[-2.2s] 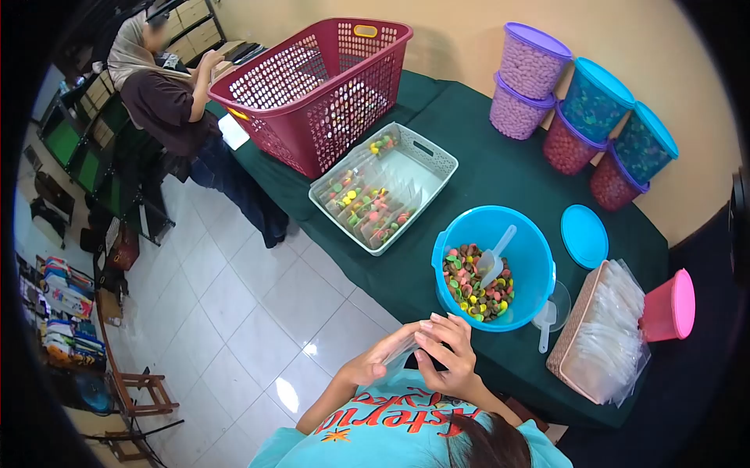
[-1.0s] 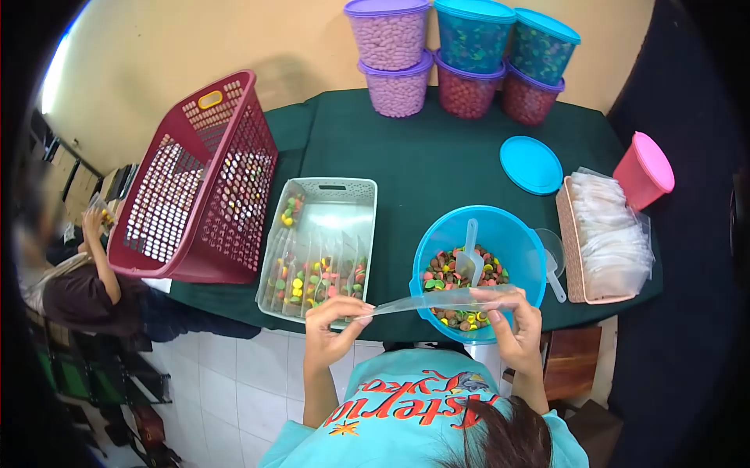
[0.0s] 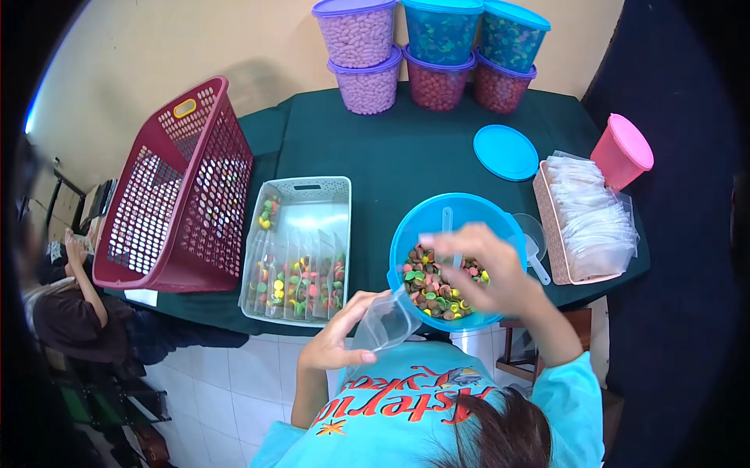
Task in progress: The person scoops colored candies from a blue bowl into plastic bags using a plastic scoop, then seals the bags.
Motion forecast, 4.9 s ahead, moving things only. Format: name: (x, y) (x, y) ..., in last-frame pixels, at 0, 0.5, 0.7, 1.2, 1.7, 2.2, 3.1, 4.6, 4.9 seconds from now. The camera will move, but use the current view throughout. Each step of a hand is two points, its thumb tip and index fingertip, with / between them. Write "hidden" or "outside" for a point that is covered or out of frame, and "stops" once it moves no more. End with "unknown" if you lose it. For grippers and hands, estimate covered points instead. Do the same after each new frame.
clear plastic zip bag: (381, 330) (391, 344) (396, 339) (401, 303) (385, 287) (385, 275) (414, 280) (394, 222) (400, 242)
translucent plastic scoop: (446, 240) (450, 254) (445, 254) (446, 263) (454, 278) (468, 291) (464, 229) (442, 234) (451, 237)
left hand: (377, 366)/(389, 298) (404, 380)/(384, 311) (411, 376)/(385, 305) (405, 344)/(398, 271) (382, 323)/(384, 258) (393, 312)/(378, 248) (436, 307)/(398, 252) (399, 257)/(385, 199) (415, 280)/(388, 218)
right hand: (440, 283)/(439, 263) (454, 255)/(455, 250) (445, 258)/(448, 249) (460, 265)/(440, 250) (465, 273)/(452, 270) (479, 277)/(464, 278) (476, 202)/(469, 208) (443, 235)/(436, 222) (451, 242)/(450, 235)

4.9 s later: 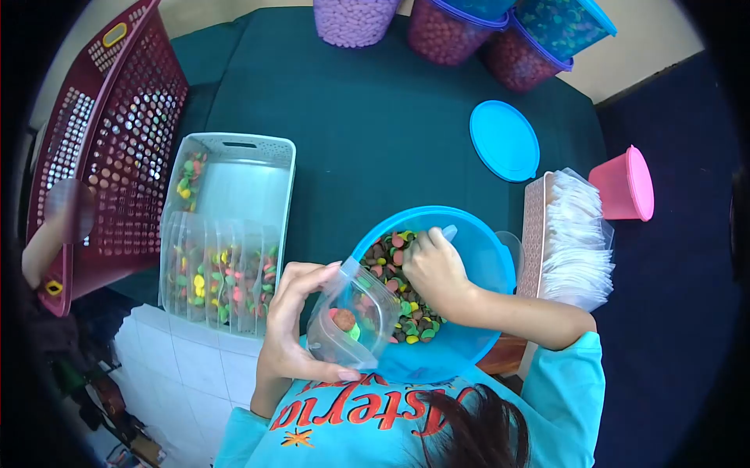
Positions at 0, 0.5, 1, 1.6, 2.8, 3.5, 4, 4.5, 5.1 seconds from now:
clear plastic zip bag: (352, 321) (370, 334) (349, 359) (395, 365) (398, 368) (391, 397) (424, 380) (431, 365) (425, 388)
translucent plastic scoop: (420, 257) (418, 256) (399, 302) (451, 272) (462, 287) hidden hidden hidden (419, 292)
left hand: (367, 381)/(338, 274) (395, 378)/(324, 277) (383, 402)/(310, 308) (419, 396)/(392, 324) (415, 389)/(412, 311) (344, 378)/(342, 355) (400, 358)/(400, 323) (412, 324)/(412, 320) (419, 354)/(423, 347)
right hand: (418, 267)/(418, 256) (435, 286)/(432, 274) (438, 312)/(422, 300) (521, 305)/(529, 288) (507, 309)/(500, 303) (416, 393)/(392, 361) (475, 355)/(451, 327) (471, 333)/(459, 328) (438, 360)/(441, 360)

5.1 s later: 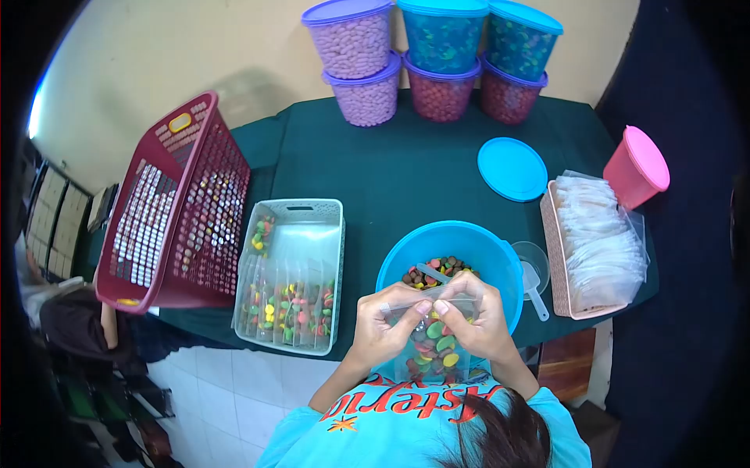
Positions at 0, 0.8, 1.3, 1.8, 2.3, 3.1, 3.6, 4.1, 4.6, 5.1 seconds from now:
clear plastic zip bag: (434, 337) (469, 380) (381, 409) (263, 412) (265, 233) (276, 246) (267, 241) stops
left hand: (425, 307)/(427, 302) (432, 391)/(430, 389) (323, 432)/(320, 429) (231, 444)/(216, 434) (209, 378)/(198, 360) (213, 328)/(215, 309) (207, 346)/(212, 331) (243, 388)/(252, 383) (379, 461)/(387, 456) (483, 454)/(483, 452)
right hand: (437, 306)/(440, 308) (489, 370)/(498, 366) (374, 417)/(375, 416) (243, 409)/(230, 402) (242, 240)/(235, 233) (258, 240)/(256, 240) (249, 249)/(238, 242) (266, 394)/(266, 389) (385, 465)/(390, 461) (479, 462)/(482, 461)

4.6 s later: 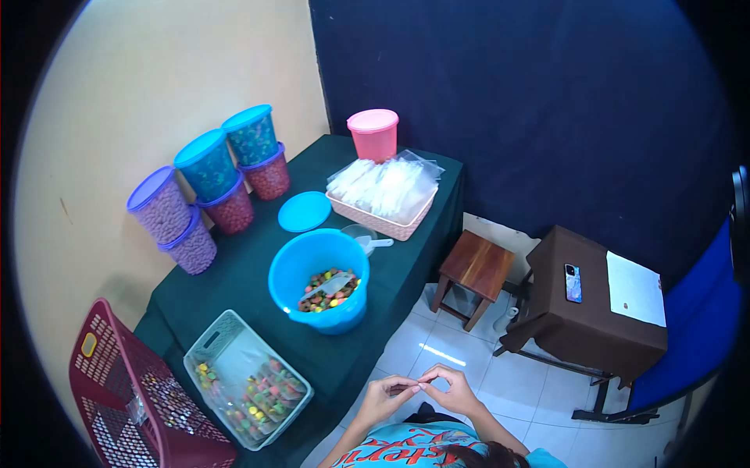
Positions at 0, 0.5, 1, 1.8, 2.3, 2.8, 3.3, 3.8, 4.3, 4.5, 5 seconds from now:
clear plastic zip bag: hidden hidden (413, 185) (400, 168) (376, 207) (381, 269) (363, 301) (360, 298) (329, 259) (328, 268) (330, 272)
left hand: (416, 390)/(417, 384) (455, 311)/(457, 312) (411, 196)/(407, 189) (392, 179)/(390, 182) (392, 199)/(377, 210) (376, 283)/(346, 235) (384, 317)/(338, 280) (386, 313)/(346, 284) (348, 320)/(295, 319) (330, 317)/(315, 309) (347, 301)/(291, 297)
right hand: (422, 386)/(420, 381) (465, 317)/(465, 315) (478, 232)/(478, 232) (425, 177)/(421, 174) (407, 203)/(402, 210) (407, 263)/(404, 270) (382, 280)/(364, 279) (381, 298)/(370, 293) (359, 245)/(351, 240) (353, 245)/(347, 238) (357, 250)/(348, 248)

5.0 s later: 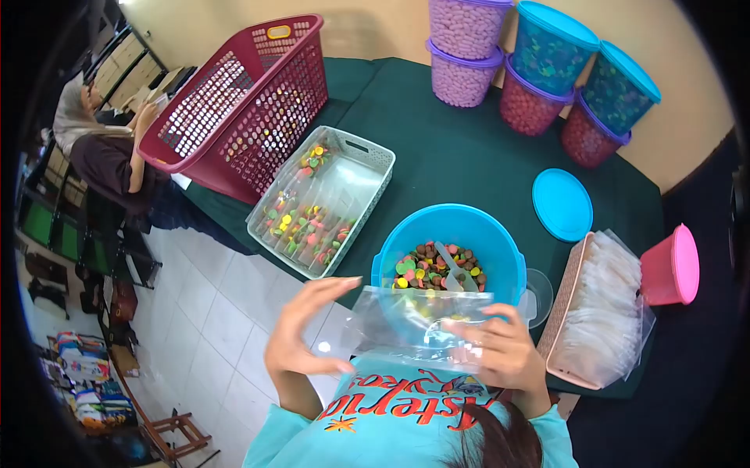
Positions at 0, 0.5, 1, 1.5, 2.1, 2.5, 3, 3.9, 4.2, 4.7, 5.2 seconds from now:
clear plastic zip bag: (420, 326) (379, 322) (368, 302) (366, 299) (371, 316) (375, 314) (374, 307) (372, 294) (369, 283) (378, 287) (372, 301)
translucent plastic scoop: (457, 274) (457, 274) (461, 285) (457, 295) (444, 249) (439, 250) (437, 253) (434, 300) (440, 283) (430, 282) (432, 292)
left hand: (355, 369)/(350, 286) (381, 366)/(408, 287) (362, 343)/(391, 272) (359, 340)/(389, 269) (374, 359)/(387, 279) (380, 358)/(386, 279) unknown
right hand: (462, 362)/(460, 351) (400, 356)/(407, 346) (452, 267)/(445, 264) (454, 270)/(460, 269) (455, 254)/(457, 241) (446, 263)/(450, 249) (451, 266)/(450, 244) (457, 295)/(453, 294) (466, 274)/(468, 282) (453, 271)/(464, 269) (455, 269)/(465, 268)

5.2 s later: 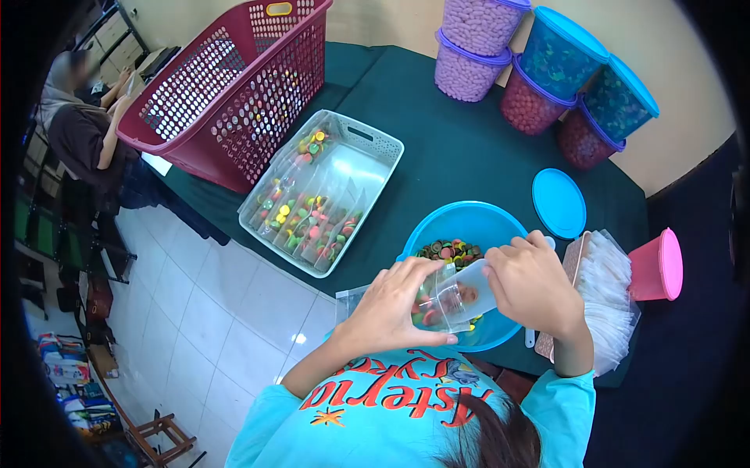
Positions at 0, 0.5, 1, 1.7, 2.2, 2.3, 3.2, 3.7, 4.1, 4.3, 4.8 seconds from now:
clear plastic zip bag: (410, 304) (403, 305) (403, 274) (350, 295) (356, 299) (357, 297) (373, 280) (374, 284) (370, 271) (414, 273) (445, 300)
translucent plastic scoop: (470, 291) (462, 302) (496, 271) (472, 257) (448, 287) (449, 292) (459, 268) (449, 291) (480, 287) (527, 237) (522, 230)
left hand: (451, 337)/(440, 259) (440, 348)/(439, 270) (405, 330)/(421, 236) (281, 267)/(382, 239) (292, 277)/(387, 247) (292, 273)/(390, 247) (331, 237)/(419, 248) (339, 236)/(415, 247) (295, 211)/(414, 222) (362, 193)/(465, 219) (444, 213)/(518, 274)
right hand: (497, 268)/(505, 267) (486, 290)/(488, 281) (530, 289)/(533, 259) (490, 262)/(484, 252) (469, 290)/(467, 287) (470, 292)/(468, 288) (468, 280)/(470, 274) (472, 285)/(469, 283) (504, 276)/(499, 267) (552, 231)/(549, 225) (549, 213)/(535, 203)

